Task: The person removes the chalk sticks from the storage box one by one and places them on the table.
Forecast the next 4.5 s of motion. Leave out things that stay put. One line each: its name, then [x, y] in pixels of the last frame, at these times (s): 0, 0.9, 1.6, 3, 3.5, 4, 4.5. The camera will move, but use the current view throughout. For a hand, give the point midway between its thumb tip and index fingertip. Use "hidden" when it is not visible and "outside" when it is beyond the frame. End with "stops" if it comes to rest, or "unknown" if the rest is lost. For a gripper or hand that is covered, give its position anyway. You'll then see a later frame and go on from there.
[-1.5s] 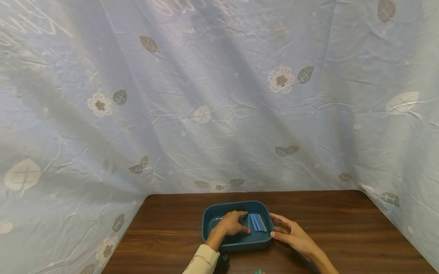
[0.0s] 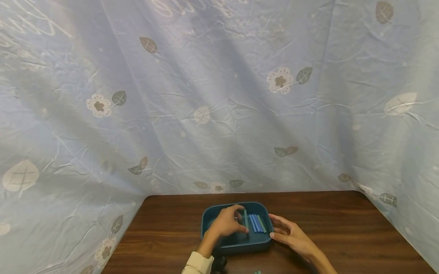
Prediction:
teal chalk stick: [246, 219] [249, 237] [246, 269] outside stops
left hand: [246, 218] [249, 236] [245, 267] outside stops

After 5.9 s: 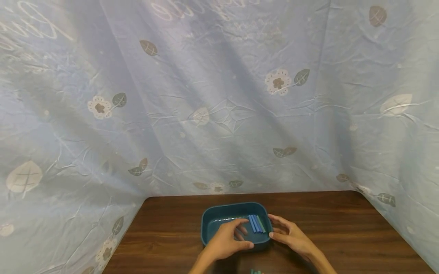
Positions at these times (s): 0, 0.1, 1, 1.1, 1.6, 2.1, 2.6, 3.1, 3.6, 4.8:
left hand: [251, 232] [251, 229] [248, 219] [248, 219] [251, 219] [252, 222] [252, 223] [252, 222] [252, 223] [249, 215]

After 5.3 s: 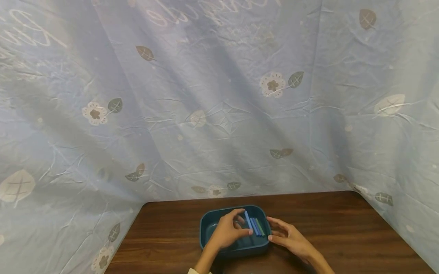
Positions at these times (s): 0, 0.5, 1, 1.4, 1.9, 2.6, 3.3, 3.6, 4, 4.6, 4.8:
light blue chalk stick: [248, 221] [250, 227] [247, 240] [249, 260] [249, 270] outside outside outside hidden hidden hidden
left hand: [247, 219] [248, 226] [247, 238] [248, 256] [246, 269] outside outside outside [249, 258] [251, 225] [250, 220]

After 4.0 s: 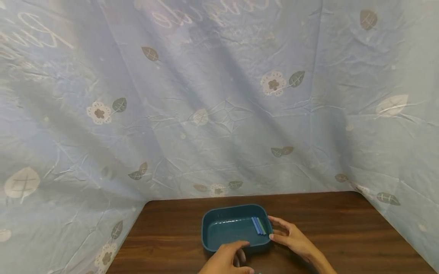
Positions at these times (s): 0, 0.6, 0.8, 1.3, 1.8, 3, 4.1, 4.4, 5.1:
light blue chalk stick: [256, 225] [256, 225] [256, 225] [256, 225] [256, 225] [255, 225] [255, 222] [254, 219] [256, 215]
left hand: [251, 255] [253, 223] [251, 218] [252, 216] [254, 221] [255, 224] [255, 222] [254, 219] [255, 214]

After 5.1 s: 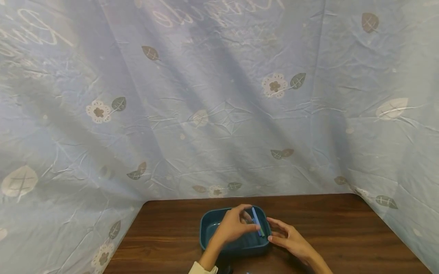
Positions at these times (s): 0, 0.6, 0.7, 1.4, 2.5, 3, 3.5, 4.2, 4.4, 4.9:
light blue chalk stick: [256, 217] [256, 234] [256, 237] [249, 262] [244, 272] stops
left hand: [255, 216] [254, 233] [254, 235] [246, 259] [240, 273] outside outside [246, 265] [249, 255] [252, 229]

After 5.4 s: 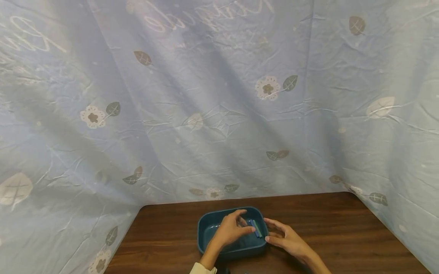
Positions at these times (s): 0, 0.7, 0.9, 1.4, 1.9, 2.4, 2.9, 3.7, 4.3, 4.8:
violet-blue chalk stick: [255, 228] [255, 228] [255, 228] [254, 227] [253, 227] [253, 226] [250, 220] [252, 234] [254, 256] [250, 266]
left hand: [250, 219] [251, 222] [252, 224] [253, 225] [253, 226] [252, 225] [250, 221] [251, 232] [253, 253] [248, 265]

